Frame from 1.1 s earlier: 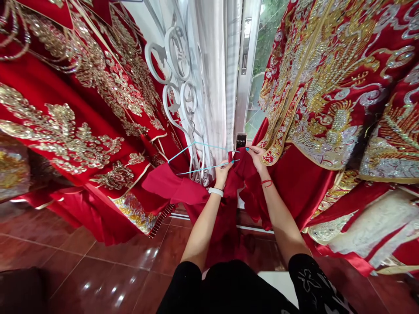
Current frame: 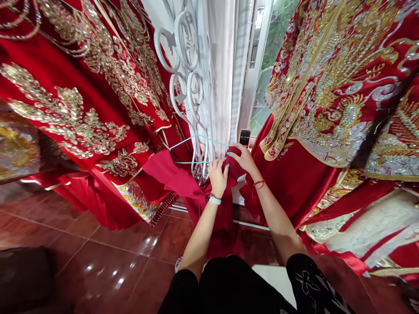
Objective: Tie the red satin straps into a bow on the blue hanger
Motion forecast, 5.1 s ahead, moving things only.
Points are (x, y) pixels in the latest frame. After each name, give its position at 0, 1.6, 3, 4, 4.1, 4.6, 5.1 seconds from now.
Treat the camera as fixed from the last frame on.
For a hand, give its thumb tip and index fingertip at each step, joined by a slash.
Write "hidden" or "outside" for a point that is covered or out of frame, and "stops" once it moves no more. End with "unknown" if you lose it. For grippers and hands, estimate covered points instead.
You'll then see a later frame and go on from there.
red satin dress: (208, 196) (205, 198) (207, 198) (211, 210) (210, 210) (210, 212) (213, 213)
light blue wire hanger: (202, 150) (215, 152) (204, 151) (196, 150) stops
left hand: (227, 167)/(227, 160) (177, 255)/(174, 259) (164, 160)/(166, 153) (170, 183)/(171, 181) (171, 184)/(172, 182) (175, 190)/(179, 186) (179, 189)/(182, 191)
right hand: (229, 153)/(229, 149) (203, 259)/(199, 257) (237, 149)/(233, 144) (238, 166)/(236, 166) (237, 166)/(235, 165) (238, 167)/(235, 167) (236, 169)/(233, 171)

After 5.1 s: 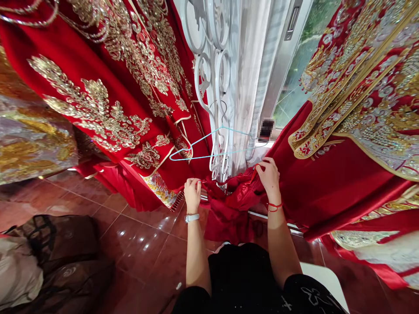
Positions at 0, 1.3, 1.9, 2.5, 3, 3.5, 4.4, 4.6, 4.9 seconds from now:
red satin dress: (229, 205) (223, 206) (220, 205) (222, 202) (228, 204) (226, 203) (233, 200) stops
light blue wire hanger: (219, 144) (214, 143) (224, 148) (227, 147) (232, 147) (232, 146) (227, 148) stops
left hand: (198, 182)/(201, 183) (196, 188)/(195, 182) (183, 175)/(181, 167) (200, 159)/(200, 159) (203, 160)/(202, 157) (202, 158)/(200, 161) stops
right hand: (259, 165)/(254, 166) (235, 150)/(234, 159) (247, 153)/(243, 155) (248, 154)/(246, 156) (251, 153)/(249, 156) unknown

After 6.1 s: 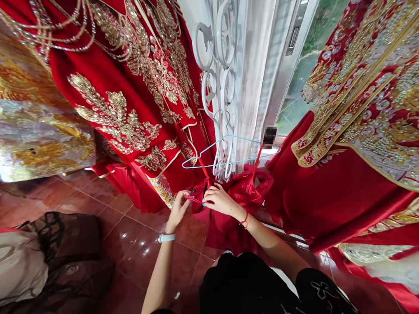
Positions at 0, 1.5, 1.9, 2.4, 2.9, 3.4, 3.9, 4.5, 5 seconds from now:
red satin dress: (230, 214) (221, 204) (222, 205) (226, 207) (228, 207) (229, 203) (232, 204) (232, 201) (229, 198)
left hand: (191, 199)/(190, 198) (182, 167)/(183, 162) (202, 164)/(203, 162) (204, 169)/(205, 167) (204, 170)/(204, 166) (201, 164)/(202, 158) (255, 169)/(251, 159) (249, 159)/(256, 157) (249, 161)/(257, 160)
right hand: (203, 206)/(203, 206) (200, 177)/(198, 173) (200, 179)/(198, 170) (207, 186)/(202, 171) (201, 181)/(204, 175) (252, 170)/(252, 167) (263, 181)/(262, 181) (277, 172)/(280, 171) (279, 158)/(286, 149)

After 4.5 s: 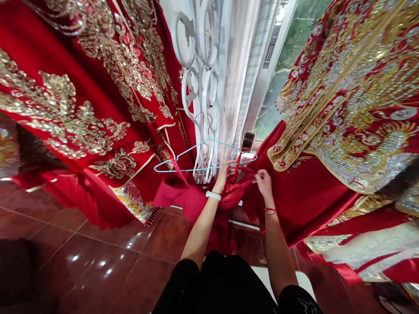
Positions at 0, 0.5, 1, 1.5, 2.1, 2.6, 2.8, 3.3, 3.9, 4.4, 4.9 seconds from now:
red satin dress: (213, 208) (210, 204) (215, 204) (213, 205) (214, 204) (204, 208) (203, 209) (202, 211) (204, 209) (210, 206) (212, 204)
left hand: (230, 163)/(236, 161) (230, 165)/(237, 164) (230, 166)/(237, 166) (231, 166)/(235, 167) (237, 172)/(234, 171) (163, 187)/(154, 175) (173, 185)/(167, 173) (162, 178)/(161, 173) (168, 176)/(168, 169) (185, 169)/(182, 166) (186, 164)/(186, 160)
right hand: (255, 175)/(258, 175) (257, 162)/(263, 154) (255, 156)/(263, 141) (242, 158)/(240, 154) (237, 164)/(235, 158) (224, 172)/(219, 165) (195, 178)/(187, 169) (184, 178)/(183, 175) (176, 180)/(177, 178) (177, 182)/(179, 178) (218, 171)/(216, 167)

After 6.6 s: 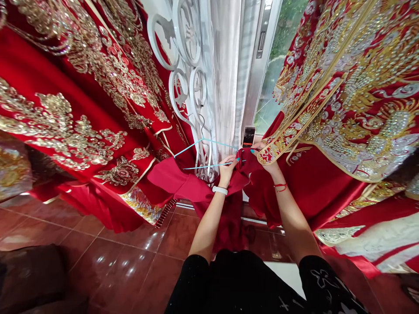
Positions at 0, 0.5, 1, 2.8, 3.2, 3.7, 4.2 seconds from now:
red satin dress: (219, 196) (221, 196) (220, 197) (208, 195) (208, 202) (211, 206) (211, 203)
left hand: (239, 159)/(237, 157) (242, 159)/(240, 159) (236, 165)/(236, 160) (185, 228)/(178, 216) (178, 170)/(164, 159) (169, 170)/(166, 161) (155, 169)/(155, 162)
right hand: (250, 150)/(250, 152) (246, 143)/(246, 148) (237, 160)/(234, 149) unknown

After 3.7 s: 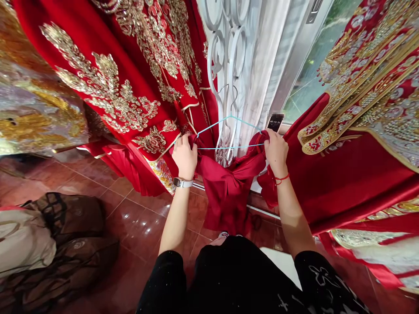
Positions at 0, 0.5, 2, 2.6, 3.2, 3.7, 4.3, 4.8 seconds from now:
red satin dress: (228, 185) (228, 182) (229, 183) (230, 194) (226, 195) (219, 195) stops
light blue wire hanger: (230, 134) (231, 136) (236, 134) (236, 134) (230, 132) (225, 141) stops
left hand: (193, 144)/(191, 136) (181, 140)/(181, 135) (178, 156)/(181, 150) (186, 169)/(189, 169) (199, 170)/(198, 165) (188, 165)/(186, 160) (183, 163)/(182, 154) (180, 169)/(180, 158)
right hand: (268, 140)/(264, 130) (279, 134)/(274, 123) (285, 143)/(278, 146) (270, 155)/(268, 161) (247, 144)/(246, 152) (241, 143)/(244, 145) (244, 143)/(246, 145) (245, 144)/(248, 145)

